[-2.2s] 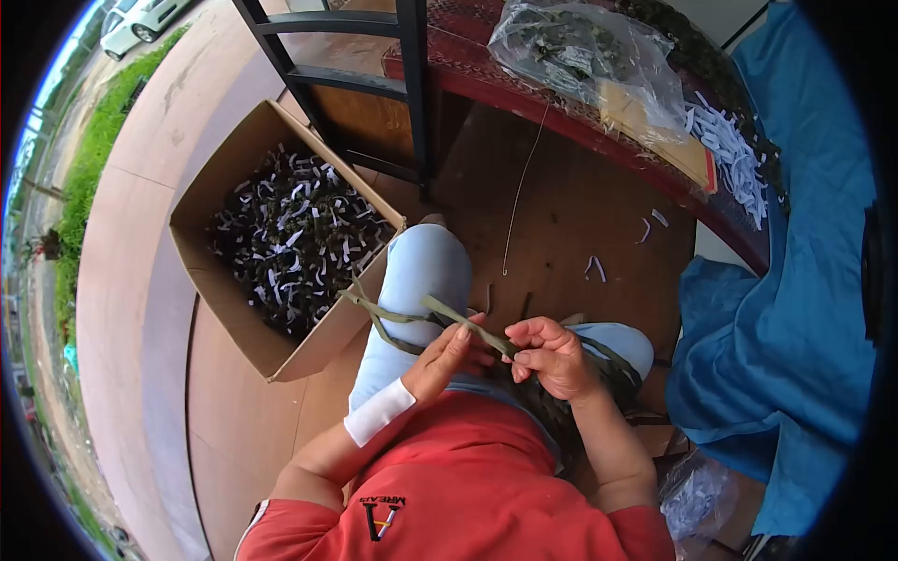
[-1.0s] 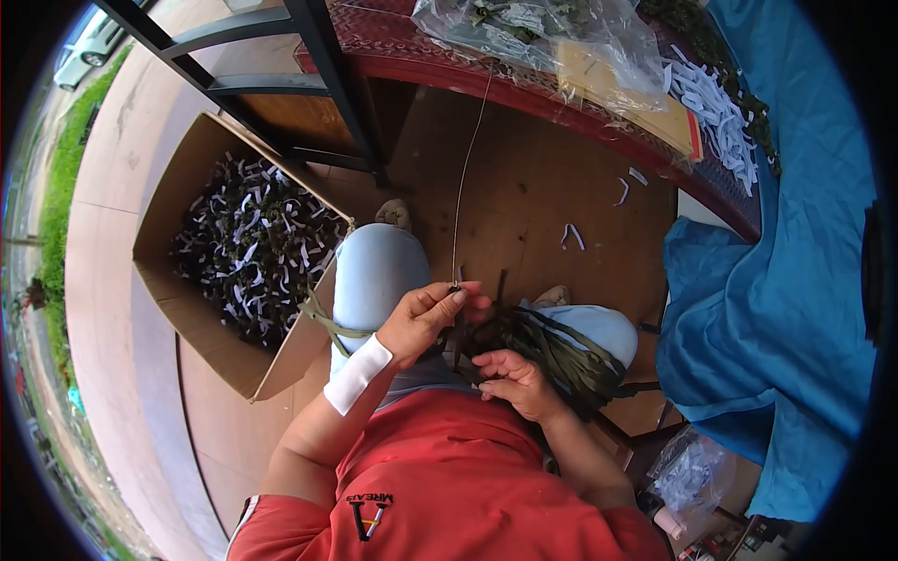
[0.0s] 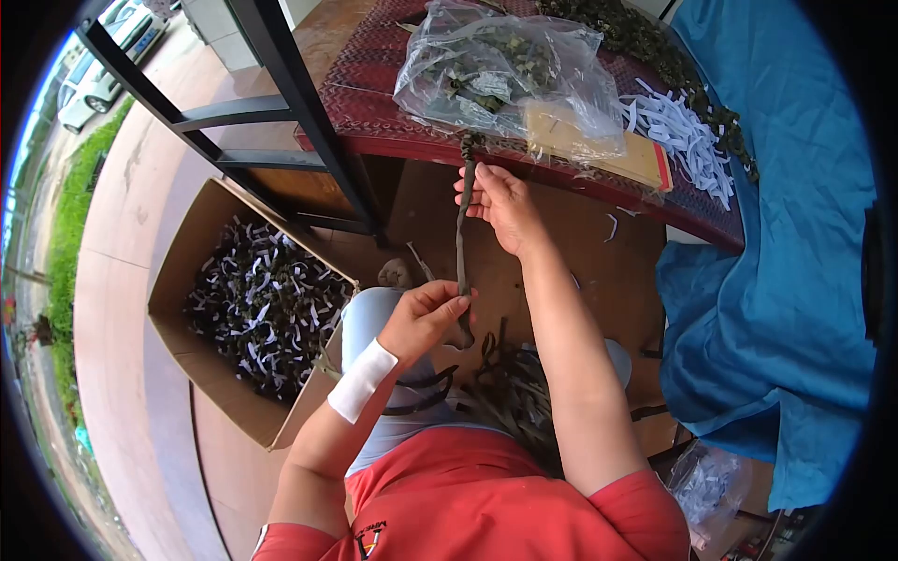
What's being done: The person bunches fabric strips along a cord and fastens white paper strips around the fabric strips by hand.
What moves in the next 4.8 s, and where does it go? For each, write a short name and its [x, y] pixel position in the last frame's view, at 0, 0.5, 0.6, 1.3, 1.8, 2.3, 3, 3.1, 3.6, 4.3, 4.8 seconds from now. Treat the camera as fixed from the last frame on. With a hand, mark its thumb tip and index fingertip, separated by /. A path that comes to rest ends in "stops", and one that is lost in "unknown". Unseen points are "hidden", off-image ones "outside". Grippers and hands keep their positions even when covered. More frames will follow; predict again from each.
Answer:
olive green fabric strip: [462, 252] [463, 237] [460, 233] [485, 219] [472, 223] [472, 233] [485, 210] [496, 211] [473, 235] stops
white paper strip: hidden hidden hidden hidden hidden hidden [732, 178] [713, 223] [496, 332] [480, 337] [479, 340]
left hand: [462, 297]/[472, 289] [465, 326]/[473, 328] [468, 326]/[476, 338] [446, 250]/[451, 238] [476, 268]/[480, 271] [486, 335]/[490, 336] [501, 314]/[508, 313] [507, 309]/[517, 307] [473, 321]/[490, 317] [456, 315]/[479, 315] [469, 349]/[469, 343]
right hand: [479, 170]/[466, 177] [469, 242]/[460, 253] [468, 237]/[456, 249] [481, 249]/[465, 258] [465, 306]/[464, 314] [608, 256]/[598, 249] [729, 184]/[728, 177] [714, 221]/[709, 214] [501, 327]/[497, 327] [487, 336]/[484, 338] [487, 337]/[484, 336]

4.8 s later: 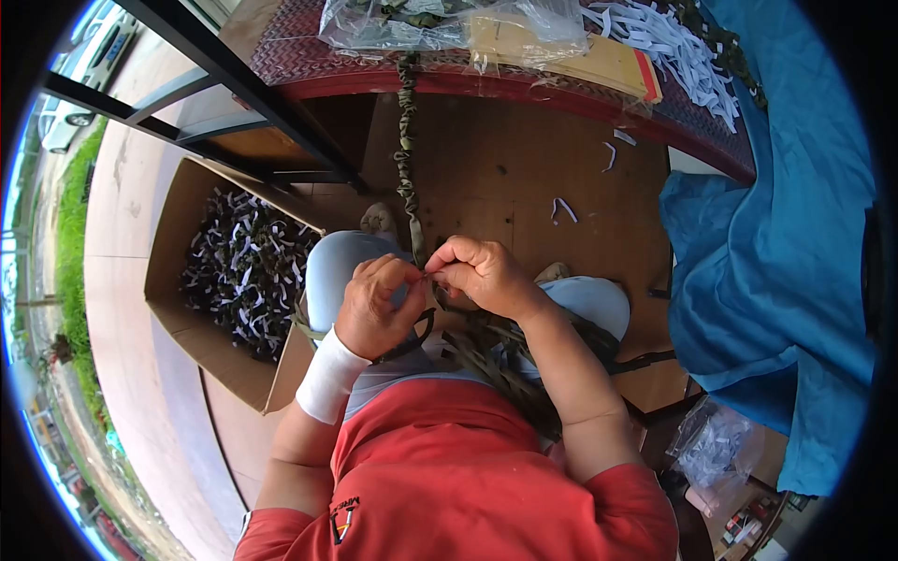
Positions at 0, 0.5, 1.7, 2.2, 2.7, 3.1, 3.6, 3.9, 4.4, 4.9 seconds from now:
olive green fabric strip: [406, 161] [414, 167] [419, 163] [409, 157] [409, 184] [416, 209] [406, 282] [401, 285] [421, 282] [434, 288]
white paper strip: [427, 278] [440, 289] [473, 345] [450, 316] [426, 352] [422, 351] [405, 422] [415, 410] [432, 388] [411, 384]
left hand: [417, 288]/[415, 282] [425, 298]/[431, 292] [440, 276]/[452, 284] [424, 264]/[443, 266] [424, 320]/[440, 331] [410, 382]/[423, 382] [396, 421]/[407, 430] [420, 452]/[420, 449] [427, 374]/[437, 387] [400, 378]/[412, 380]
right hand: [436, 274]/[433, 272] [453, 298]/[458, 297] [455, 313]/[469, 310] [427, 247]/[414, 257] [422, 280]/[412, 287] [433, 284]/[422, 301] [414, 431]/[414, 424] [471, 401]/[451, 391] [443, 413]/[445, 406] [450, 389]/[461, 388]

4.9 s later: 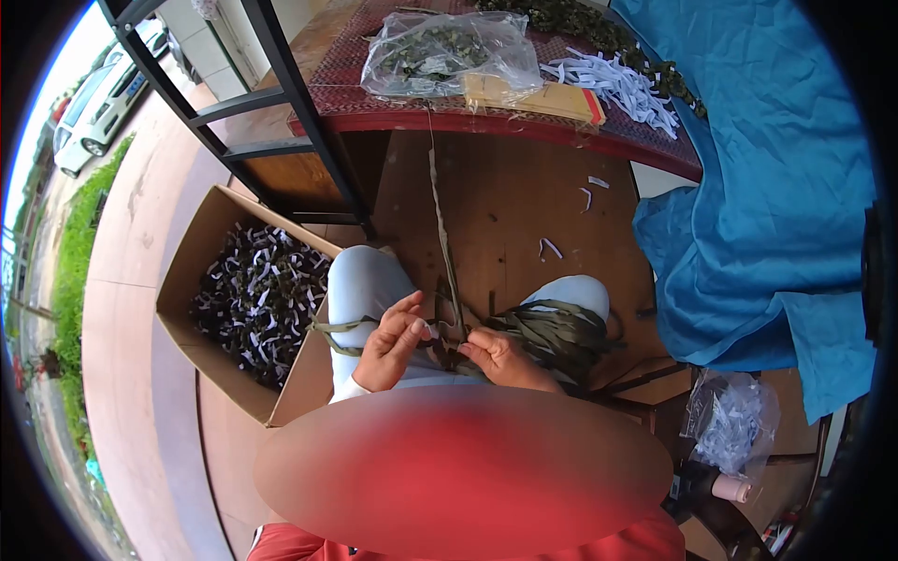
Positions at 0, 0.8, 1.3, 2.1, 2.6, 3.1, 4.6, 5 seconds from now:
olive green fabric strip: [448, 259] [450, 302] [457, 353] [485, 301] [459, 242] [458, 227] hidden hidden
white paper strip: [431, 331] [455, 289] [458, 293] [472, 283] [428, 235] [436, 203] hidden hidden
olive green fabric strip: [356, 323] [356, 323] [356, 323] [356, 323] [356, 323] [356, 323] [335, 335] [341, 335]
thin metal wire cord: [431, 133] [431, 133] [431, 133] [449, 181] [423, 169] [415, 178] stops
left hand: [422, 323]/[431, 329] [447, 293]/[455, 304] [429, 359]/[433, 362] [457, 301]/[462, 314] [408, 252]/[417, 257] [420, 246]/[429, 238] [314, 314]/[326, 321] [322, 310]/[337, 303]
right hand: [463, 348]/[472, 352] [458, 335]/[468, 337] [456, 314]/[455, 331] [489, 288]/[495, 288] [444, 225]/[447, 228] [436, 206]/[438, 215] [360, 353]/[363, 346] [387, 338]/[387, 328]

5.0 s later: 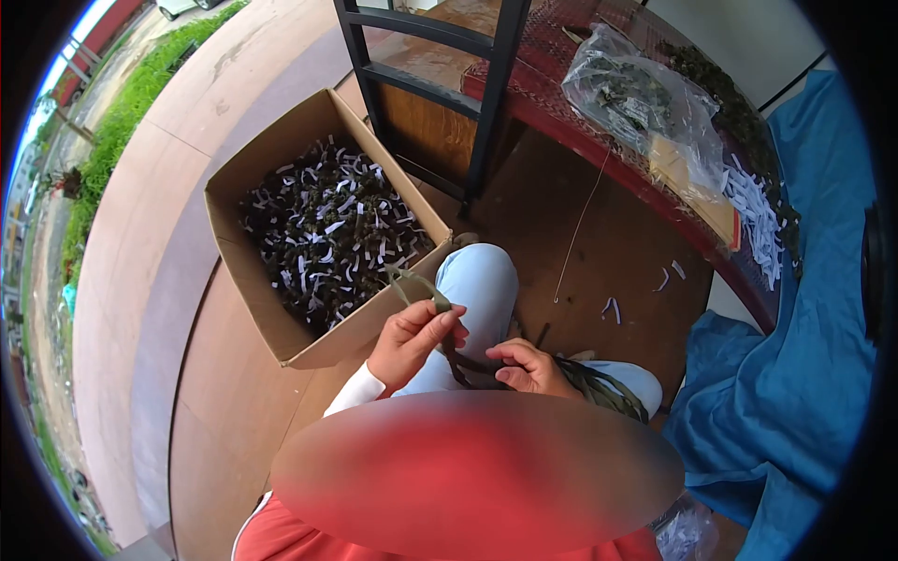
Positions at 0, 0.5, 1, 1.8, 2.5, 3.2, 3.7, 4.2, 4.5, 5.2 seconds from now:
olive green fabric strip: [452, 351] [528, 342] [560, 367] [557, 343] [556, 324] [567, 321] [572, 302] [599, 236] [594, 224] [607, 213]
left hand: [448, 320]/[463, 316] [509, 334]/[521, 322] [560, 347]/[570, 349] [553, 330]/[553, 328] [555, 313]/[555, 306] [572, 306]/[574, 309] [570, 284]/[571, 290] [577, 289]/[582, 292] [591, 193]/[591, 199] [584, 218]/[583, 215]
right hand: [497, 374]/[495, 358] [548, 371]/[542, 350] [549, 391]/[544, 383] [544, 369]/[541, 363] [545, 355]/[541, 347] [552, 353]/[549, 336] [564, 315]/[555, 312] [618, 165]/[607, 167] [580, 253]/[565, 251] [579, 262]/[566, 273]

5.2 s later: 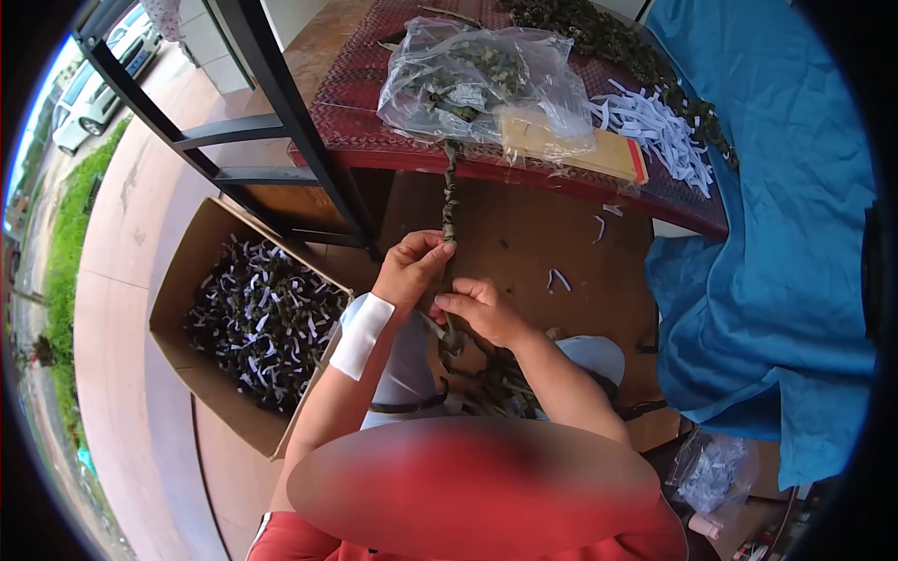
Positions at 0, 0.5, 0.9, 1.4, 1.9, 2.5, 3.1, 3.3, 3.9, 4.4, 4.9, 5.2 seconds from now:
olive green fabric strip: [449, 236] [437, 236] [448, 233] [455, 229] [448, 229] [464, 222] [477, 236] [473, 231] [461, 236] [460, 240] stops
white paper strip: hidden hidden hidden hidden hidden [656, 150] [492, 353] [513, 307] [488, 326] [480, 333] [477, 336] [473, 339]
left hand: [437, 245]/[439, 240] [437, 268]/[441, 260] [453, 316]/[457, 314] [453, 312]/[459, 308] [457, 309]/[466, 316] [475, 303]/[485, 310] [499, 310]/[506, 317] [491, 309]/[500, 316] [465, 307]/[476, 295] [462, 307]/[476, 298] [466, 344]/[458, 333] [458, 342]/[462, 336]
right hand: [443, 295]/[440, 307] [452, 307]/[453, 309] [444, 278]/[439, 286] [466, 299]/[471, 301] [578, 276]/[576, 272] [660, 162]/[662, 162] [527, 306]/[532, 300] [518, 310]/[513, 301] [498, 321]/[495, 318] [489, 329]/[488, 324] [490, 333]/[489, 330] [486, 340]/[486, 335]

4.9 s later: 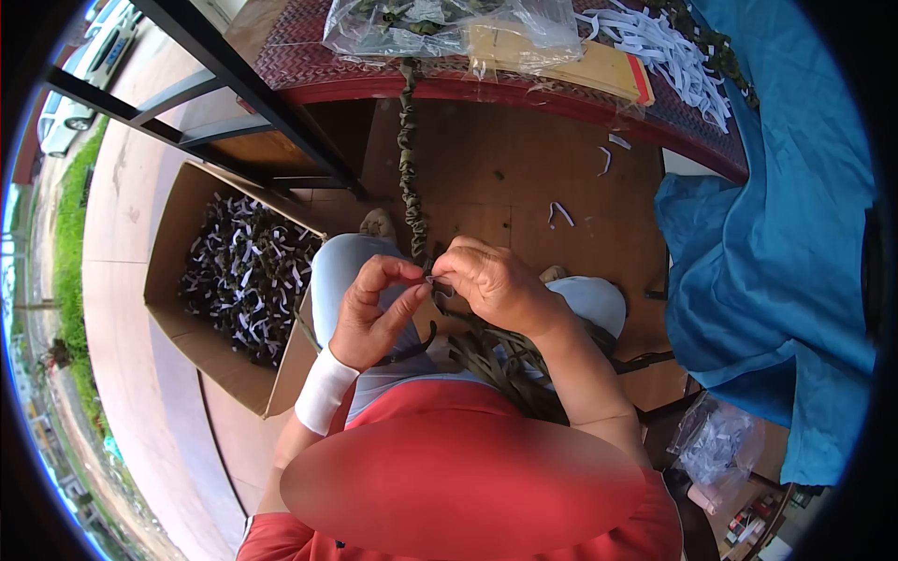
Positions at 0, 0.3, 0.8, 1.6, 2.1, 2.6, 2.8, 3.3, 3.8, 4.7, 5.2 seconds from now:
olive green fabric strip: [407, 171] [409, 174] [419, 173] [427, 171] [421, 179] [409, 176] [406, 177] [411, 183] [407, 190] [401, 200] [409, 223]
white paper strip: [432, 280] [429, 284] [441, 289] [451, 292] [445, 308] [435, 329] [431, 313] [426, 333] [421, 344] [413, 354] [407, 360]
left hand: [422, 291]/[411, 278] [414, 287]/[416, 281] [432, 263]/[443, 271] [443, 248]/[454, 252] [436, 286]/[448, 288] [425, 277]/[439, 282] [423, 286]/[438, 288] [427, 288]/[439, 291] [417, 309]/[439, 313] [416, 329]/[431, 332] [397, 393]/[413, 392]
right hand: [448, 277]/[445, 274] [446, 285]/[444, 280] [450, 303]/[456, 302] [459, 311]/[471, 308] [454, 321]/[466, 315] [421, 248]/[408, 258] [416, 246]/[404, 260] [419, 230]/[406, 246] [416, 269]/[405, 286] [400, 262]/[391, 271] [426, 289]/[412, 300]

